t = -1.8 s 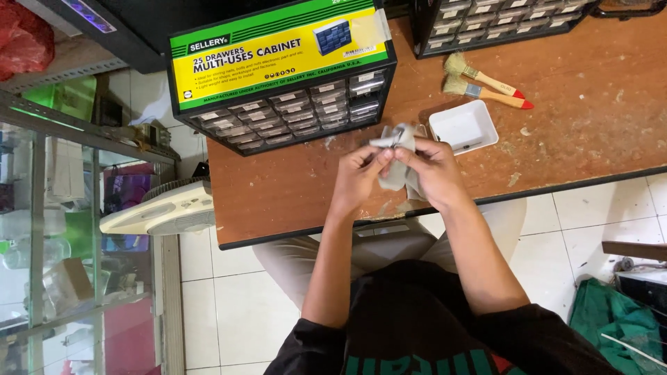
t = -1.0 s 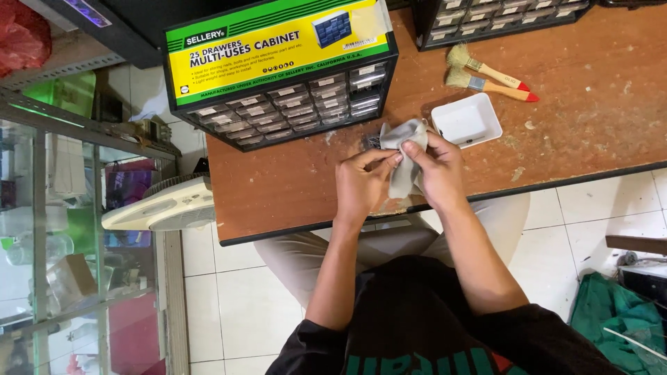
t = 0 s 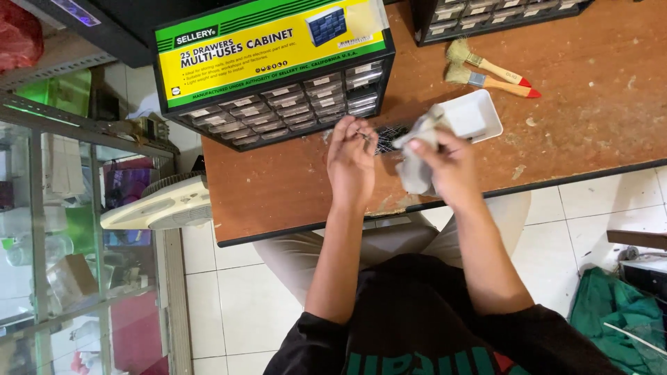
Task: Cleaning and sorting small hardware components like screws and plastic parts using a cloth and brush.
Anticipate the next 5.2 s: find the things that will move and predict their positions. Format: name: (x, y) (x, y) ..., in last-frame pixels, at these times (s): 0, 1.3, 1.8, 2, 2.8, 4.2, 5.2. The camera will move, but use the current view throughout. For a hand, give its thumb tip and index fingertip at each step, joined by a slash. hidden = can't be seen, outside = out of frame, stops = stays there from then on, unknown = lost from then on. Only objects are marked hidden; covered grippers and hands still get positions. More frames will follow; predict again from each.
light grey cloth: (419, 154) (396, 161) (396, 166) (390, 171) (387, 165) (392, 172) (385, 162)
small black diode with wire leads: (365, 136) (383, 141) (385, 143) (361, 130) (389, 145) (364, 146) (368, 144)
left hand: (359, 141)/(353, 118) (383, 139)/(381, 130) (386, 142)/(383, 133) (356, 132)/(358, 122) (387, 146)/(373, 138) (359, 144)/(349, 134) (360, 143)/(359, 135)
right hand: (408, 142)/(412, 140) (380, 150)/(399, 171) (387, 152)/(393, 164) (385, 154)/(392, 166) (396, 146)/(395, 153) (380, 156)/(385, 160) (374, 148)/(384, 149)

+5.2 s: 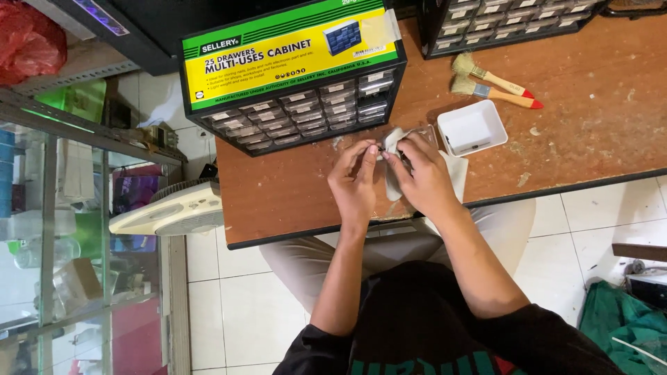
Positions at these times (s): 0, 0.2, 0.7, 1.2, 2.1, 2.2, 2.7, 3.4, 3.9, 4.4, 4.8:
light grey cloth: (395, 167) (392, 166) (392, 178) (395, 180) (391, 164) (392, 164) (386, 167) (380, 165) (379, 170) (389, 152) (387, 173)
small black diode with wire leads: (379, 149) (380, 150) (381, 153) (380, 152) (370, 147) (375, 146) (377, 147) (353, 147) (376, 150) (384, 148) (376, 151)
left hand: (372, 148)/(371, 140) (373, 148)/(372, 141) (377, 151)/(379, 146) (375, 149)/(376, 143) (364, 144)/(366, 135) (372, 146)/(372, 139) (373, 148)/(373, 142) (344, 145)/(348, 143) (374, 149)/(373, 144) (383, 148)/(382, 143) (369, 148)/(370, 143)
right hand: (384, 154)/(394, 154) (387, 149)/(394, 155) (384, 157)/(389, 161) (387, 159)/(389, 165) (392, 147)/(393, 151) (397, 146)/(387, 160) (377, 158)/(384, 158) (389, 153)/(392, 150) (375, 161)/(385, 158) (378, 157)/(389, 155) (383, 160)/(394, 166)

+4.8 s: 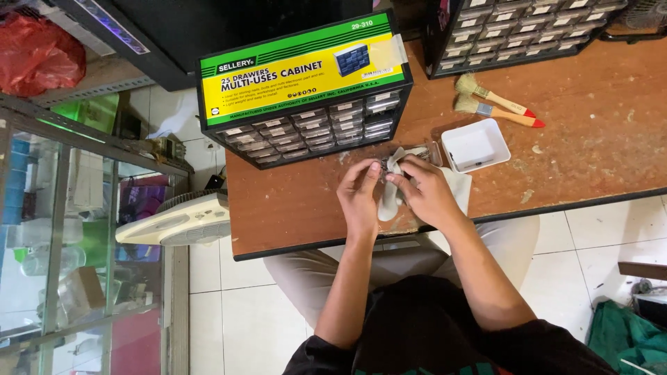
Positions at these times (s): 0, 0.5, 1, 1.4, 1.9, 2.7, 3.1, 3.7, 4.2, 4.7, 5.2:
light grey cloth: (392, 187) (405, 183) (474, 169) (508, 180) (488, 193) (488, 192) (490, 192) (486, 194) (469, 183) (421, 190) (417, 187)
small black diode with wire leads: (381, 167) (398, 168) (377, 167) hidden hidden hidden hidden hidden hidden hidden hidden
small black diode with wire leads: hidden hidden hidden hidden hidden hidden hidden hidden (434, 150) (397, 162) (389, 160)
left hand: (375, 164)/(375, 158) (394, 168)/(389, 161) (376, 167)/(376, 159) (400, 160)/(404, 155) (450, 157)/(454, 157) (461, 148)/(464, 148) (463, 169)/(465, 168) (463, 153)/(459, 150) (438, 142)/(436, 141) (392, 163)/(397, 162) (380, 162)/(383, 159)
right hand: (388, 175)/(399, 181) (404, 169)/(395, 168) (523, 157)/(521, 142) (578, 162)/(555, 146) (518, 148)/(515, 160) (510, 152)/(509, 163) (512, 151)/(511, 162) (514, 154)/(513, 165) (486, 154)/(480, 155) (429, 176)/(421, 173) (407, 169)/(410, 170)

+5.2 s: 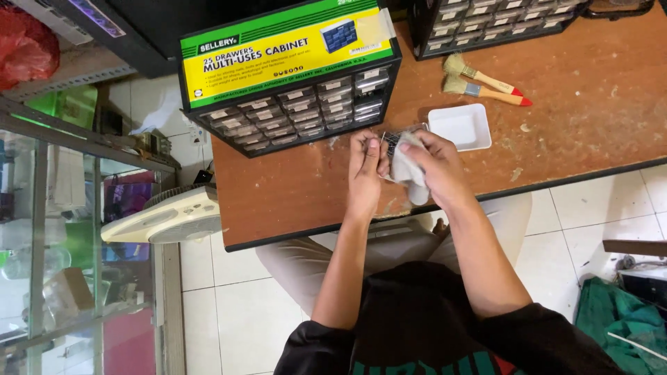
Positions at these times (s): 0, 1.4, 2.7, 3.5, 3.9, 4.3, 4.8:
light grey cloth: (409, 165) (402, 157) (408, 170) (405, 155) (398, 164) (396, 161) (390, 170)
small black diode with wire leads: (379, 140) (387, 136) (397, 138) (393, 136) (397, 134) (388, 132) (377, 139)
left hand: (371, 142)/(373, 138) (381, 138)/(379, 136) (395, 136)/(396, 140) (387, 134)/(389, 133) (390, 132)/(393, 134) (386, 139)/(383, 137) (372, 138)/(369, 134)
right hand: (398, 147)/(401, 148) (403, 146)/(401, 145) (405, 151)/(407, 140) (404, 132)/(409, 125) (397, 139)/(397, 130) (397, 126)/(395, 122) (391, 143)/(392, 139)

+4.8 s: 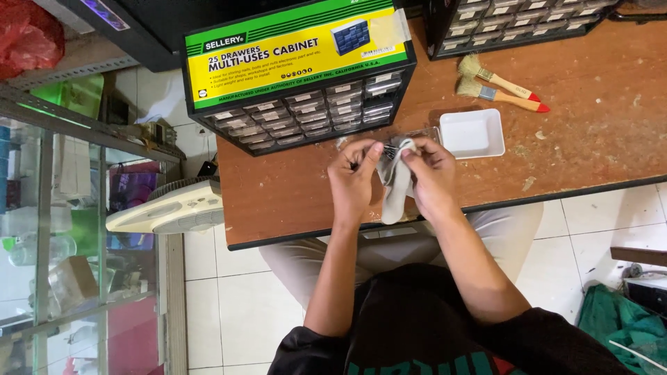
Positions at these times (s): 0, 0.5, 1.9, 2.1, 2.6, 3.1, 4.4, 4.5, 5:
light grey cloth: (397, 179) (388, 185) (390, 179) (390, 174) (392, 172) (398, 158) (423, 154) (421, 153) (414, 165)
small black diode with wire leads: (386, 148) (371, 144) (382, 153) (379, 150) (382, 149) (395, 132) (391, 148) (395, 147) (395, 142)
left hand: (380, 146)/(377, 142) (367, 139)/(372, 136) (377, 156)/(373, 152) (375, 158)/(372, 152) (383, 158)/(381, 151) (393, 142)/(393, 140) (388, 155)/(386, 152) (392, 158)/(392, 155) (391, 145)/(393, 144)
right hand: (399, 151)/(401, 147) (388, 159)/(390, 153) (382, 155)/(386, 144) (385, 147)/(389, 138) (385, 150)/(389, 137) (395, 135)/(398, 123) (443, 119)/(441, 103) (436, 121)/(432, 104) (412, 144)/(414, 131)

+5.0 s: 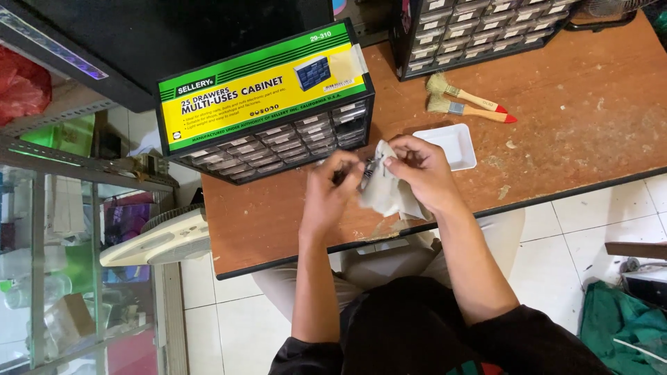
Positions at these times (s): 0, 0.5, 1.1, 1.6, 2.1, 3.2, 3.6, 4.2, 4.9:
light grey cloth: (388, 185) (388, 187) (386, 194) (384, 194) (478, 163) (382, 165) (380, 178) (387, 179) (390, 180)
small black diode with wire leads: (365, 167) (372, 160) (375, 161) (382, 166) (380, 169) hidden hidden hidden hidden
left hand: (362, 170)/(363, 168) (370, 164)/(368, 164) (371, 159)/(373, 154) (385, 165)/(371, 148) (382, 168)/(383, 164) (360, 153)/(366, 145) (364, 157)/(372, 149) stops
right hand: (384, 166)/(384, 153) (380, 166)/(372, 151) (378, 174)/(377, 172) (378, 169)/(378, 158) (550, 124)/(546, 116) (377, 161)/(374, 144) (376, 166)/(377, 156) (387, 172)/(389, 161) (389, 166)/(385, 156)

